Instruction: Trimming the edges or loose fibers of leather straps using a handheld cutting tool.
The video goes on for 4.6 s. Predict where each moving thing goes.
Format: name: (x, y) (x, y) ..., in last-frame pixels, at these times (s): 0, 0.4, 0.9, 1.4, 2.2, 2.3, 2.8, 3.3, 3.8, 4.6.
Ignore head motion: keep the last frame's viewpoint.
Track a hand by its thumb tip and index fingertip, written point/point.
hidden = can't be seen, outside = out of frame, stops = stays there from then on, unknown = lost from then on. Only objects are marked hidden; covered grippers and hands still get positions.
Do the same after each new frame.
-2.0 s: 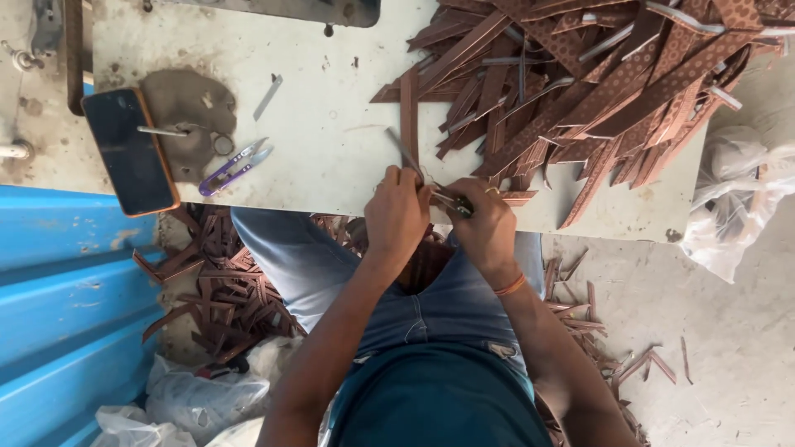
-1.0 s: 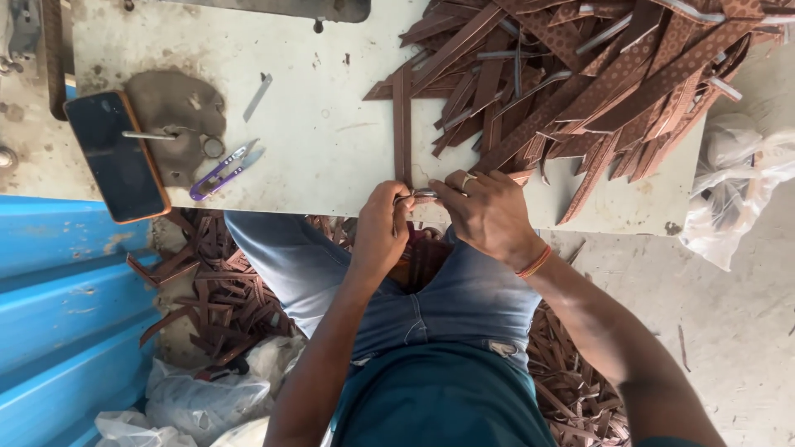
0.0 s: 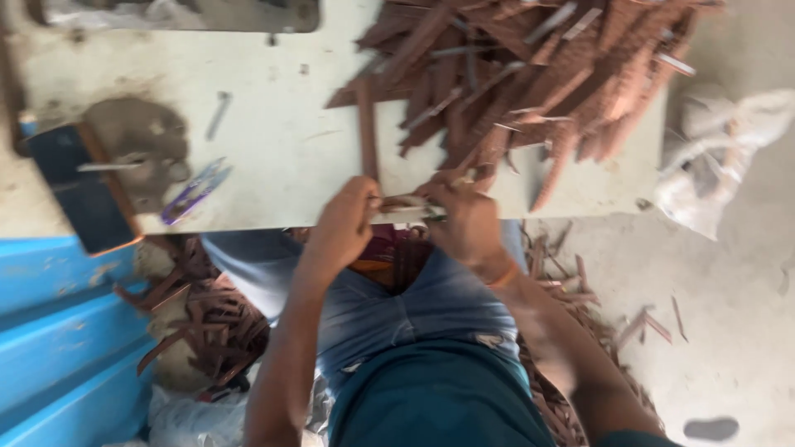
dark green thread snips: (429, 212) (405, 213) (383, 207) (376, 205) (375, 204) (374, 205) (376, 206) (373, 206) (390, 200) (386, 201)
brown V-shaped leather strap: (369, 151) (362, 150) (354, 165) (357, 163) (354, 161) (354, 161) (353, 162) (354, 160) (365, 161) (362, 165)
left hand: (372, 214)/(374, 200) (377, 198)/(368, 194) (360, 209)/(353, 211) (367, 214)/(358, 213) (366, 215)/(356, 213) (367, 216)/(356, 215) (364, 216)/(354, 213) (364, 216)/(355, 213) (371, 225)/(363, 226) (364, 212)/(354, 217)
right hand: (423, 216)/(424, 189) (418, 215)/(411, 194) (393, 210)/(391, 196) (396, 203)/(379, 194) (397, 206)/(375, 193) (393, 204)/(375, 191) (402, 203)/(383, 196) (396, 199)/(379, 194) (371, 217)/(383, 192) (375, 209)/(383, 182)

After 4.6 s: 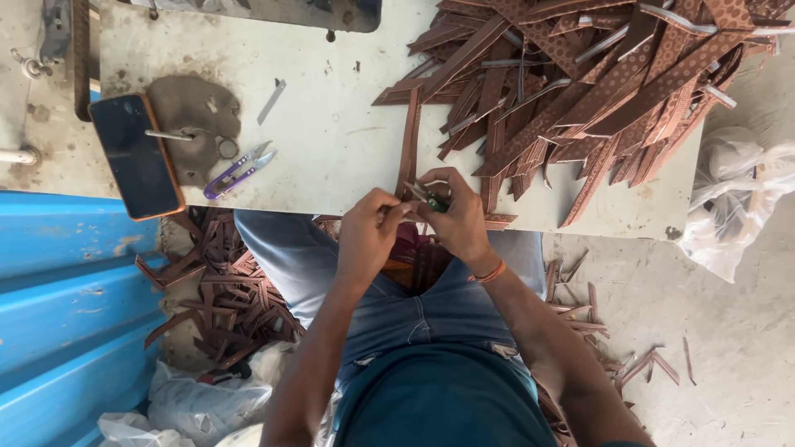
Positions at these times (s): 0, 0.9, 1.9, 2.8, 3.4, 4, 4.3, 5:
dark green thread snips: (426, 196) (412, 200) (414, 200) (461, 180) (429, 200) (436, 198) (426, 200) (482, 214)
brown V-shaped leather strap: (409, 158) (401, 155) (398, 154) (434, 164) (434, 164) (435, 164) (434, 164) (497, 168)
left hand: (405, 204)/(394, 207) (392, 202)/(390, 201) (389, 204)/(387, 200) (402, 200)/(404, 196) (401, 195)/(406, 194) (399, 193)/(404, 194) (399, 193)/(404, 194) (355, 248)/(365, 244)
right hand: (414, 203)/(426, 177) (423, 199)/(418, 187) (427, 203)/(422, 187) (439, 188)/(456, 175) (433, 205)/(432, 191) (439, 203)/(440, 195) (425, 204)/(430, 196) (465, 223)/(462, 213)

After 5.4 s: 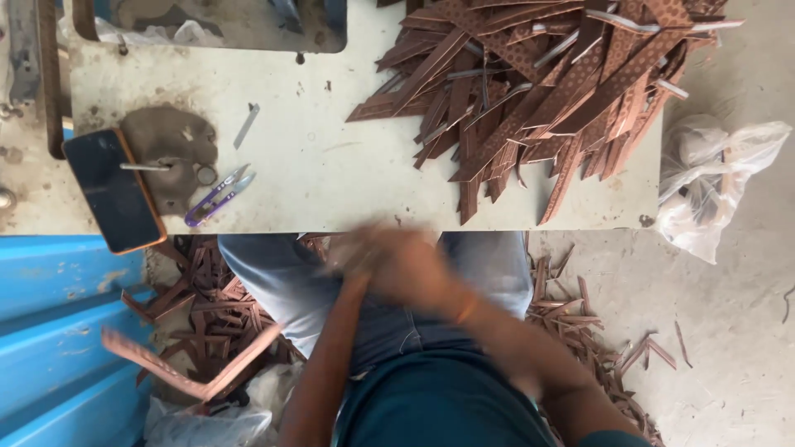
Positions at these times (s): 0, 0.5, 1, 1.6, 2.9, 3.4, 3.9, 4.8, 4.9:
dark green thread snips: (549, 151) (698, 50) (427, 203) (430, 205) (414, 195) (419, 198) (440, 209) (415, 209) (416, 208)
brown V-shaped leather strap: (640, 67) (620, 68) (379, 188) (367, 189) (384, 169) (393, 177) (404, 174) stops
left hand: (384, 234)/(376, 234) (383, 236)/(372, 227) (398, 265)/(396, 258) (386, 223)/(369, 212) (387, 214)/(381, 207) (380, 233)/(385, 205) (396, 214)/(394, 205) (395, 204)/(391, 208) (396, 205)/(392, 207)
right hand: (375, 262)/(358, 234) (666, 57)/(683, 47) (422, 198)/(407, 191) (424, 209)/(420, 195) (407, 204)/(413, 189) (421, 203)/(425, 186) (419, 215)/(420, 196) (426, 213)/(425, 203) (424, 210)/(424, 201)

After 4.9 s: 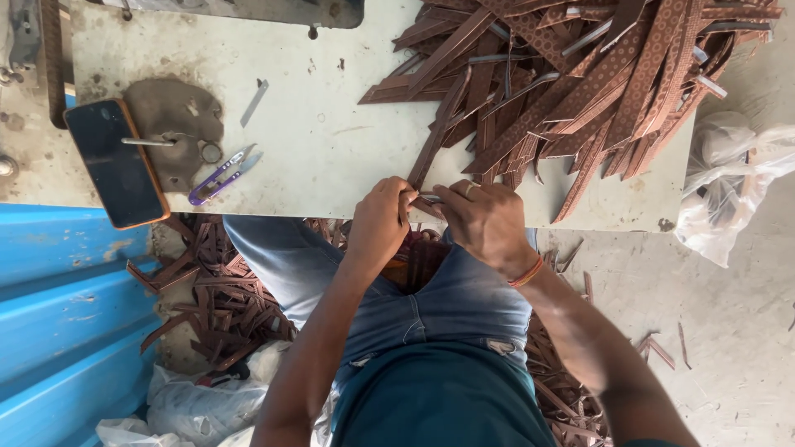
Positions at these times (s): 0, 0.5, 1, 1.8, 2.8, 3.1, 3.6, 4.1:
dark green thread snips: (431, 197) (432, 197) (424, 192) (415, 196) (432, 196) (432, 192) (406, 193) (405, 194)
brown V-shaped leather strap: (424, 161) (419, 165) (418, 164) (411, 166) (410, 168) (402, 170) stops
left hand: (410, 192)/(406, 194) (406, 194)/(400, 197) (410, 199)/(406, 196) (395, 193)/(397, 195) (387, 188)/(391, 194) (374, 190)/(376, 193) stops
right hand: (440, 200)/(440, 191) (436, 200)/(438, 195) (435, 194)/(435, 194) (425, 197)/(425, 191) (418, 200)/(440, 184) (429, 196)/(440, 180) (408, 200)/(414, 182) (410, 197)/(414, 186)

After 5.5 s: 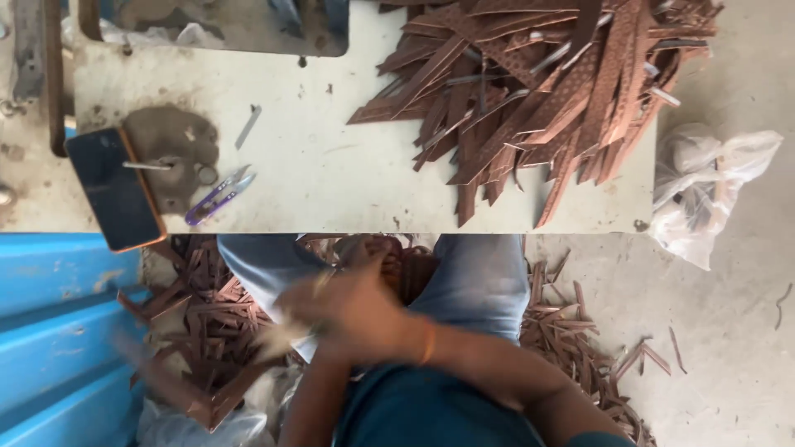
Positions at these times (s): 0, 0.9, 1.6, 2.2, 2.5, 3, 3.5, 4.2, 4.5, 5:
dark green thread snips: hidden (432, 227) (431, 214) (434, 208) (430, 210) (428, 215) (427, 215) (455, 218) (430, 229) (442, 200)
brown V-shaped leather strap: hidden (362, 166) (385, 148) (381, 154) (383, 168) (393, 170) (407, 176) (397, 175) (399, 173) (397, 160)
left hand: (390, 242)/(383, 242) (378, 245)/(380, 239) (393, 175)/(384, 177) (387, 191)/(378, 184) (386, 202)/(379, 200) (402, 208)/(395, 199) (397, 212)/(395, 202) (388, 199)/(382, 200) (391, 193)/(391, 194) (397, 187)/(389, 188)
right hand: (326, 320)/(301, 302) (433, 233)/(417, 210) (419, 212)/(420, 192) (427, 211)/(434, 199) (419, 214)/(425, 188) (430, 217)/(428, 199) (434, 220)/(435, 205) (441, 210)/(445, 205) (422, 227)/(422, 209) (444, 202)/(440, 187)

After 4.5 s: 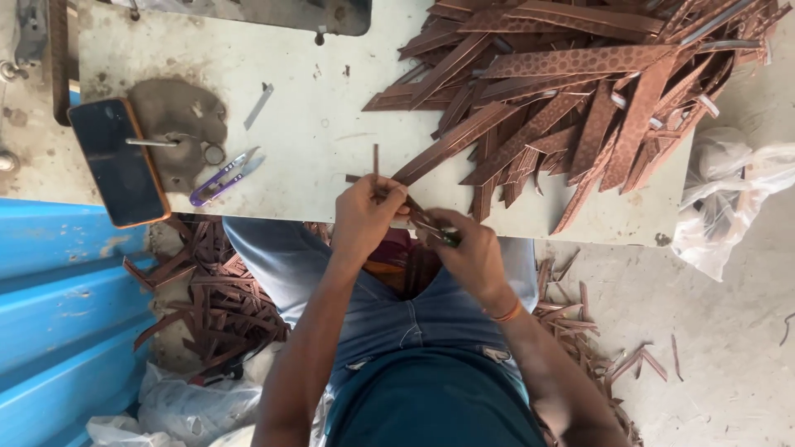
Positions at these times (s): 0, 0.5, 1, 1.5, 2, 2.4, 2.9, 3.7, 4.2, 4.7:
dark green thread snips: (441, 233) (456, 203) (427, 193) (421, 194) (421, 194) (417, 193) (417, 189) (419, 190) (414, 190) (412, 190)
right hand: (433, 230)/(434, 212) (458, 206)/(455, 190) (439, 199)/(434, 188) (436, 197)/(431, 187) (433, 200)/(430, 191) (431, 198)/(429, 191) (425, 193)/(428, 185) (426, 197)/(429, 184) (426, 191)/(425, 183) (423, 188)/(423, 180)

